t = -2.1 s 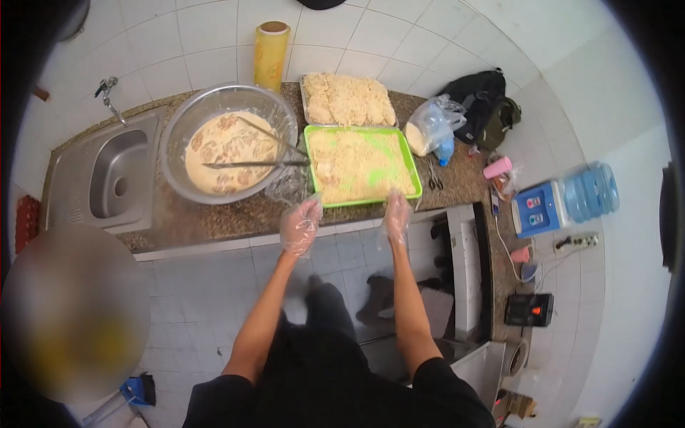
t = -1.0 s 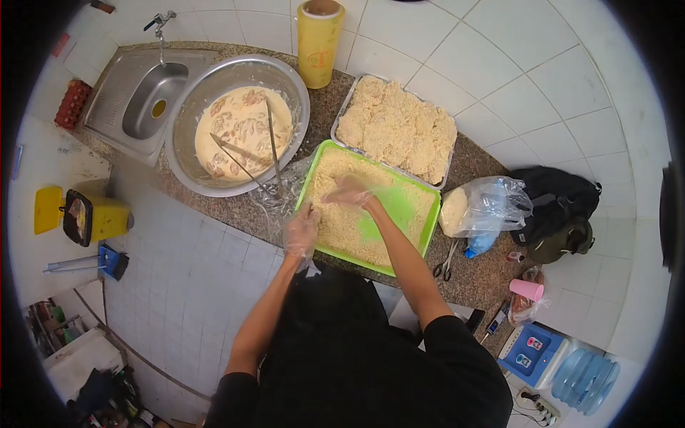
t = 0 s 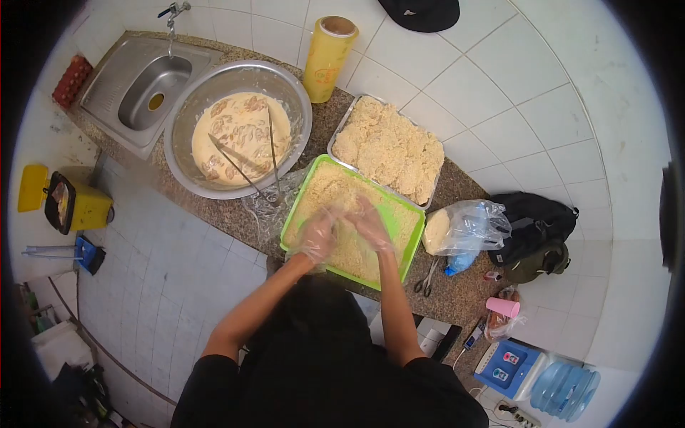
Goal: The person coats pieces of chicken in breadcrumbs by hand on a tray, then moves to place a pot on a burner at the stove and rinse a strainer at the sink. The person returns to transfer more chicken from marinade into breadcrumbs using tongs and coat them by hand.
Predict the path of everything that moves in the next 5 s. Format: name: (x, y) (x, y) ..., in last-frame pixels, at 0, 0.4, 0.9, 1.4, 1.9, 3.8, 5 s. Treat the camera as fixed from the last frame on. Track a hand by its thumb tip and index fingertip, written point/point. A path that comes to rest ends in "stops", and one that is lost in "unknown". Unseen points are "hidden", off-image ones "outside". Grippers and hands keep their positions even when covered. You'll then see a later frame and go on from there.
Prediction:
breaded chicken piece: (338, 195) (339, 197) (340, 201) (340, 205) (361, 136) hidden hidden
left hand: (339, 225)/(340, 209) (346, 217)/(341, 195) (344, 235)/(338, 210) (333, 213)/(329, 191) (353, 148)/(346, 136) (141, 360)/(144, 361) (73, 361)/(76, 362)
right hand: (346, 213)/(355, 198) (357, 195)/(360, 185) (339, 198)/(342, 190) (344, 208)/(347, 194) (364, 126)/(370, 117) (112, 275)/(116, 272) (51, 307)/(53, 306)

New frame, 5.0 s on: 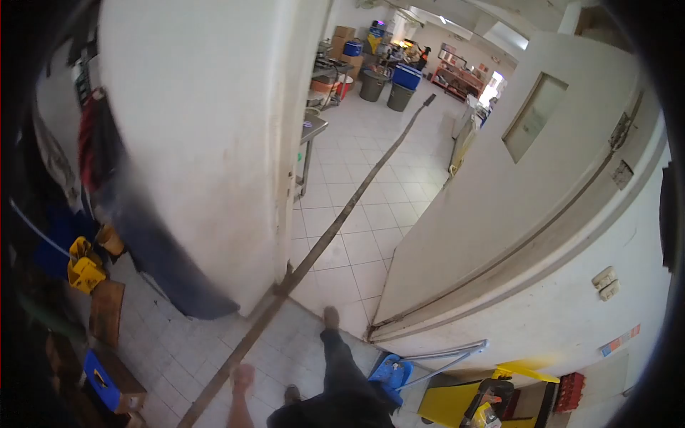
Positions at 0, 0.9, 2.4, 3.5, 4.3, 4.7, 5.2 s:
copper-colored frying pan: (240, 61) (240, 61) (240, 61) (240, 61) (248, 57) (288, 86) (287, 116)
slotted spatula: hidden hidden (244, 62) (244, 62) (251, 57) (292, 86) (290, 115)
left hand: (252, 367)/(249, 368) (282, 257)/(278, 256) (328, 196)/(326, 201) (338, 136)/(338, 140) (342, 118)/(342, 122) (316, 125)/(316, 128) (305, 133)/(305, 136)
right hand: (384, 400)/(383, 404) (377, 258)/(379, 260) (408, 206)/(404, 210) (296, 89)/(295, 93) (265, 61)/(265, 64) (312, 81)/(314, 85) (308, 114)/(309, 116)

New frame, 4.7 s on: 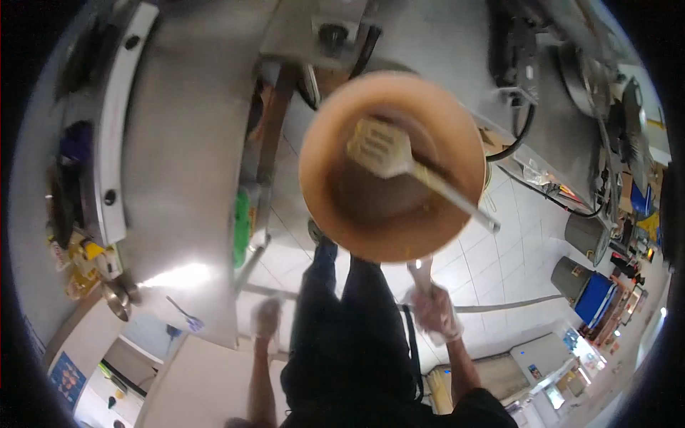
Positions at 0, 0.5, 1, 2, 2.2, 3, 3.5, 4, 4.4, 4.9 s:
copper-colored frying pan: (392, 167) (384, 154) (391, 81) hidden hidden hidden hidden hidden hidden hidden
slotted spatula: (415, 171) (397, 157) (405, 87) hidden hidden hidden hidden hidden hidden hidden
black two-handled pot: hidden (238, 115) (238, 115) (238, 115) (238, 115) (312, 196) (276, 383) (208, 413) (162, 402) (115, 378)
wire mesh strainer: hidden hidden hidden hidden hidden (315, 182) (267, 369) (198, 420) (155, 401) (114, 385)
left hand: (275, 304)/(278, 301) (304, 250)/(304, 249) (300, 257)/(300, 254) (245, 176)/(240, 176) (219, 150)/(209, 145) (283, 232)/(275, 223) (263, 395)/(267, 388) outside (166, 411)/(172, 410) (122, 393)/(124, 391)
right hand: (416, 291)/(410, 291) (389, 223)/(385, 227) (371, 117)/(371, 124) (321, 141)/(321, 138) (263, 99)/(267, 97) (350, 151)/(350, 161) (272, 347)/(276, 348) (190, 407)/(193, 408) (146, 391)/(148, 393) (105, 368)/(105, 371)

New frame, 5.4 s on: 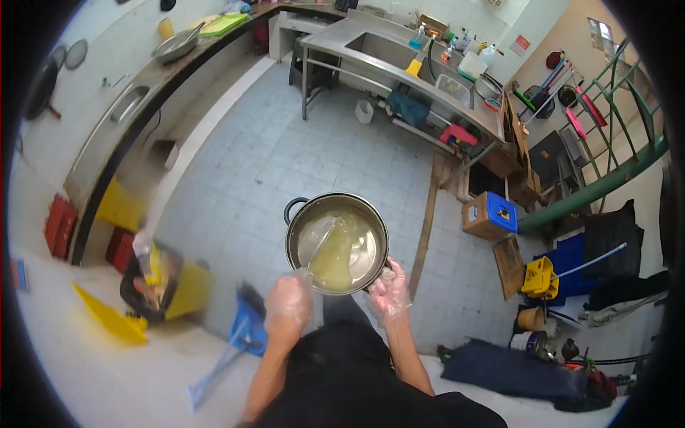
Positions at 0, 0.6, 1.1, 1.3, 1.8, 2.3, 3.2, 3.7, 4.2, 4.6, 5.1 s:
black two-handled pot: (336, 244) (360, 52) (383, 26) (387, 17) (398, 9) (402, 19) (386, 25) (307, 21) (185, 55) (134, 91) (131, 107)
wire mesh strainer: (318, 235) (348, 41) (358, 33) (367, 39) (380, 29) (387, 30) (378, 30) (302, 7) (178, 53) (131, 85) (131, 95)
left hand: (307, 279)/(305, 286) (335, 52)/(334, 56) (354, 39)/(351, 42) (360, 43)/(359, 45) (368, 29)/(368, 32) (375, 33)/(374, 35) (370, 34)/(368, 37) (295, 9)/(295, 15) (151, 44)/(150, 49) (116, 63)/(114, 66) (112, 79)/(110, 81)
right hand: (392, 257)/(382, 259) (384, 54)/(379, 55) (391, 23)/(390, 27) (391, 16)/(391, 20) (395, 10)/(398, 13) (394, 21)/(397, 23) (388, 21)/(389, 27) (327, 11)/(327, 16) (202, 32)/(199, 35) (147, 69)/(147, 70) (141, 85)/(141, 91)

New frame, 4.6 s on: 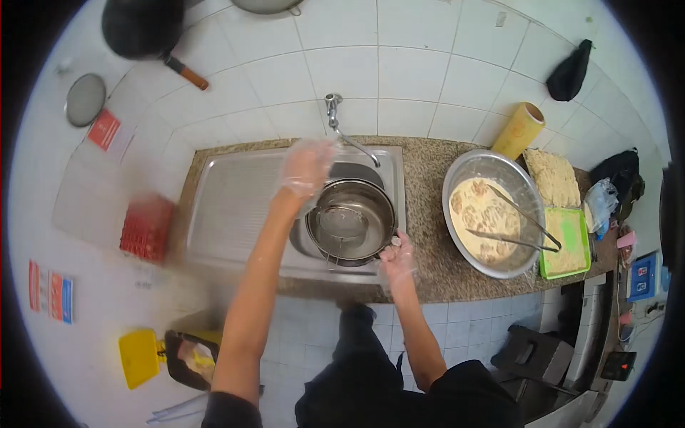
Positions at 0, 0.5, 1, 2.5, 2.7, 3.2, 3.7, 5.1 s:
black two-handled pot: (351, 219) (337, 211) (342, 214) stops
wire mesh strainer: (344, 224) (343, 213) (336, 209) outside hidden outside outside (342, 212)
left hand: (337, 154)/(334, 145) (330, 145)/(327, 139) (365, 97)/(354, 82) (320, 401)/(315, 396) (318, 411)/(312, 407) outside outside/(336, 427) (295, 332)/(293, 333)
right hand: (401, 231)/(397, 239) (379, 210)/(369, 218) (343, 223)/(346, 224) outside outside outside outside (435, 335)/(437, 329)

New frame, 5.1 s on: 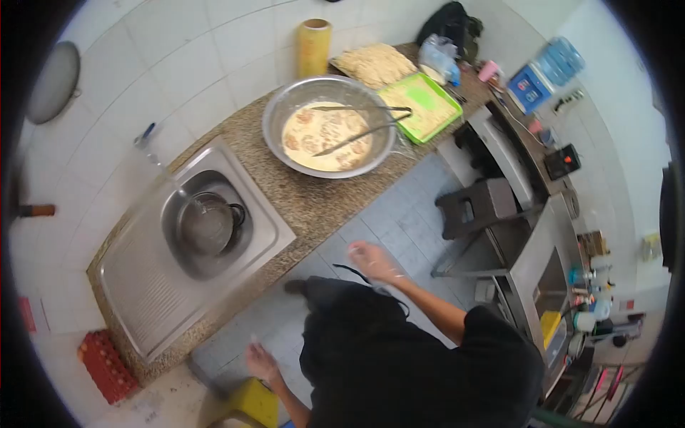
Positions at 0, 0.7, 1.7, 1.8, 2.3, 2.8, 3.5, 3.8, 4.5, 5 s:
metal tongs: (364, 121) (364, 121) (339, 104) (343, 103) (383, 112) (361, 104) (370, 103) (375, 96) (403, 67) (439, 90)
batter-covered chicken piece: hidden hidden hidden hidden hidden (332, 121) (336, 116) (339, 105) (355, 81) (405, 89)
left hand: (257, 344)/(257, 347) (308, 232)/(303, 232) (326, 159)/(324, 170) (327, 158)/(324, 168) (323, 157)/(319, 166) (322, 160)/(321, 168) (322, 162)/(322, 172) (323, 161)/(321, 170) (325, 155)/(322, 163) (325, 152)/(322, 161)
right hand: (351, 254)/(351, 249) (413, 99)/(416, 87) (361, 107)/(357, 104) (357, 105)/(359, 103) (389, 110)/(396, 105) (374, 104)/(383, 97) (395, 101)/(404, 101) (400, 98)/(407, 98) (431, 76)/(440, 83) (463, 93)/(473, 95)

